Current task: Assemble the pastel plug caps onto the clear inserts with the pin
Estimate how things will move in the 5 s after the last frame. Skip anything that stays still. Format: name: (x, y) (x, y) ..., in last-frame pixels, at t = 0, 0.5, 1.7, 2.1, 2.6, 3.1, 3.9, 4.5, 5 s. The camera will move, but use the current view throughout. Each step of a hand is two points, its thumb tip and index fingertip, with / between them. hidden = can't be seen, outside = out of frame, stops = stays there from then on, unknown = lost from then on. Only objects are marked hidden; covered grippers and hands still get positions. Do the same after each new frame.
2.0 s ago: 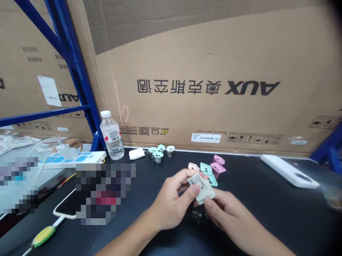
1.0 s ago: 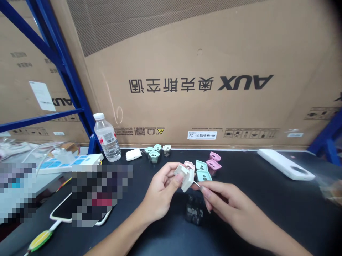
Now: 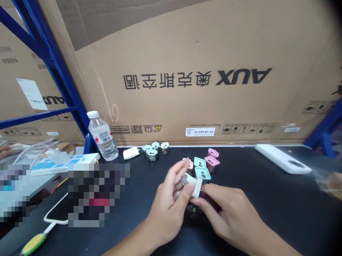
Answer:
white cap: (194, 186) (193, 183) (185, 175) (195, 185) (198, 184) (197, 182) (181, 177) (183, 194) (183, 201)
metal pin tool with red handle: (205, 194) (205, 192) (196, 180) (206, 193) hidden hidden (201, 176) (197, 187) (197, 195)
small clear insert: (188, 180) (186, 179) (181, 171) (189, 180) (190, 178) (189, 177) (177, 170) (182, 186) (185, 192)
left hand: (192, 184)/(190, 169) (192, 185)/(186, 179) (182, 169)/(180, 169) (193, 181)/(190, 176) (195, 185)/(194, 173) (194, 183)/(194, 173) (184, 175)/(181, 168) (186, 190)/(189, 186) (188, 198)/(191, 191)
right hand: (196, 199)/(204, 208) (195, 195)/(209, 209) (200, 183)/(208, 200) (195, 194)/(194, 205) (192, 194)/(182, 194) (190, 199)/(184, 200) (205, 183)/(209, 198) (205, 190)/(203, 200) (204, 198)/(203, 207)

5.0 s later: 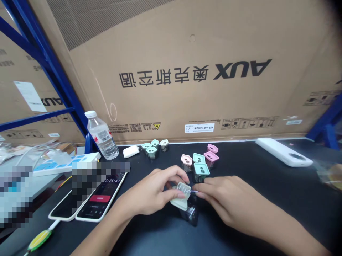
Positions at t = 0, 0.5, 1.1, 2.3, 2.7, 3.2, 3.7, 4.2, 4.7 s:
white cap: (181, 197) (181, 174) (179, 186) (178, 187) (176, 189) (175, 188) (174, 176) (182, 188) (182, 184)
smoky translucent cup: (190, 213) (190, 213) (190, 213) (190, 213) (190, 213) (190, 213) (190, 213) (190, 213) (191, 199)
metal pin tool with red handle: (196, 191) (202, 188) hidden (211, 187) (202, 197) (201, 193) (201, 185) (212, 175) (200, 186)
small clear insert: (183, 188) (182, 178) (181, 188) (196, 188) (193, 203) (190, 198) stops
left hand: (186, 194)/(188, 187) (177, 156)/(192, 168) (174, 158)/(183, 182) (173, 162)/(185, 177) (176, 166)/(185, 182) (177, 172)/(184, 181) (181, 184)/(174, 170) (185, 202)/(193, 179) (190, 191)/(187, 183)
right hand: (202, 193)/(201, 203) (188, 184)/(202, 204) (195, 194)/(179, 174) (202, 192)/(196, 191) (203, 202)/(199, 208) (201, 236)/(197, 202) (199, 203)/(190, 177) (200, 183)/(201, 182) (194, 209)/(189, 187)

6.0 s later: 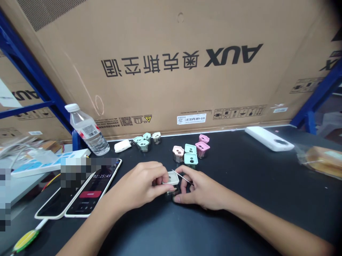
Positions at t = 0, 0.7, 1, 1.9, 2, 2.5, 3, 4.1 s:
white cap: (172, 178) (170, 183) (172, 183) (179, 159) (179, 159) (180, 150) stops
smoky translucent cup: (172, 192) (171, 195) (172, 194) (178, 168) (178, 168) (180, 158) stops
metal pin tool with red handle: (186, 180) (186, 180) (187, 182) (187, 169) (186, 171) (184, 194) (186, 177) (181, 180)
mint green cap: (143, 143) (143, 143) (143, 143) (146, 146) (145, 149) (172, 184) (158, 167) (152, 168)
smoky translucent cup: (144, 149) (144, 149) (144, 149) (160, 170) (162, 174) (177, 193) (180, 180) (171, 187)
left hand: (172, 188)/(164, 187) (172, 195)/(179, 182) (176, 197)/(178, 183) (147, 152)/(147, 150) (149, 153)/(147, 153) (183, 198)/(170, 178) (167, 177)/(159, 164) (156, 170)/(159, 162)
right hand: (176, 204)/(175, 180) (175, 202)/(177, 187) (176, 201)/(175, 185) (188, 170)/(183, 163) (185, 173)/(180, 166) (176, 197)/(173, 184) (177, 186)/(181, 173) (175, 192)/(172, 170)

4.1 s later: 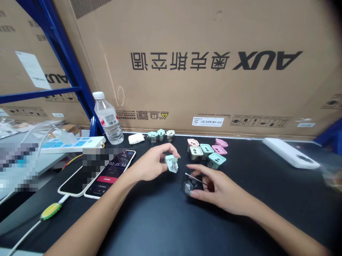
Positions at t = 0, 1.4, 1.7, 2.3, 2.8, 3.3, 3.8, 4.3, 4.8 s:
metal pin tool with red handle: (198, 180) (199, 174) (200, 175) (205, 176) (205, 178) (204, 182) (204, 184) (206, 181) (206, 177)
mint green cap: (172, 164) (187, 161) (190, 163) (192, 166) (194, 169) (193, 168) (194, 169) (194, 170) (195, 167)
smoky translucent cup: (190, 186) (198, 186) stops
left hand: (174, 167)/(177, 159) (179, 162)/(192, 155) (179, 164)/(194, 158) (184, 167)/(195, 160) (186, 170)/(197, 165) (183, 170)/(195, 164) (184, 171)/(196, 165) (186, 172)/(197, 167) (186, 168)/(198, 162)
right hand: (193, 191)/(188, 169) (204, 174)/(197, 186) (204, 177)/(202, 193) (211, 180)/(216, 189) (210, 181)/(221, 189) (211, 181)/(218, 191) (212, 185)/(220, 193) (212, 181)/(221, 192) (211, 177)/(221, 191)

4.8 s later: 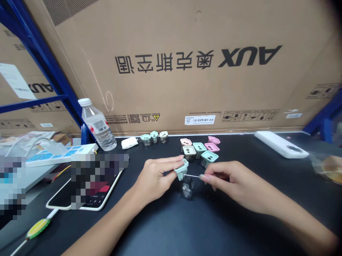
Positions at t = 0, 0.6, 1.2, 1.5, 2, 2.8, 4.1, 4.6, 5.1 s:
metal pin tool with red handle: (197, 176) (198, 176) (198, 176) (197, 177) (196, 172) (202, 178) (208, 171) (212, 170) (207, 164)
mint green cap: (182, 169) (183, 167) (183, 166) (183, 166) (182, 165) (183, 168) (185, 167) (194, 162) (188, 160)
left hand: (177, 169)/(189, 162) (177, 168)/(188, 161) (178, 167)/(188, 159) (174, 167)/(189, 161) (175, 167)/(187, 161) (177, 170)/(188, 164) (188, 167)/(189, 160) (191, 160)/(197, 156) (186, 164)/(187, 154)
right hand: (202, 177)/(212, 190) (202, 176)/(214, 193) (201, 177)/(213, 193) (200, 175)/(209, 194) (205, 173)/(208, 180) (204, 180)/(208, 183) (198, 171)/(191, 165) (196, 169)/(198, 171) (206, 167)/(201, 177)

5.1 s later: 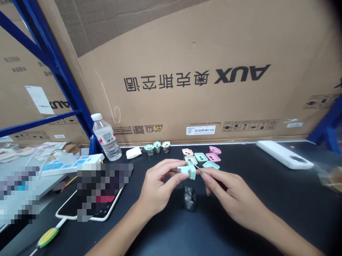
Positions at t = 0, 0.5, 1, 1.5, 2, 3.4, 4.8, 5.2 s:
metal pin tool with red handle: (206, 174) (207, 178) (197, 185) (204, 195) (183, 179) (196, 176) (187, 185) (185, 186)
mint green cap: (188, 171) (189, 176) (183, 179) (187, 182) (198, 184) (203, 183) (195, 187) (195, 190)
left hand: (186, 175)/(187, 165) (189, 181)/(190, 171) (181, 166)/(184, 167) (190, 176)/(190, 165) (195, 186)/(200, 182) (191, 176)/(207, 176) (181, 170)/(211, 195) (182, 171)/(216, 198)
right hand: (205, 177)/(201, 187) (205, 183)/(196, 185) (202, 190)/(189, 185) (191, 196)/(190, 203) (193, 199)/(184, 198) (211, 183)/(208, 214) (198, 196)/(197, 226) (197, 203)/(179, 189)

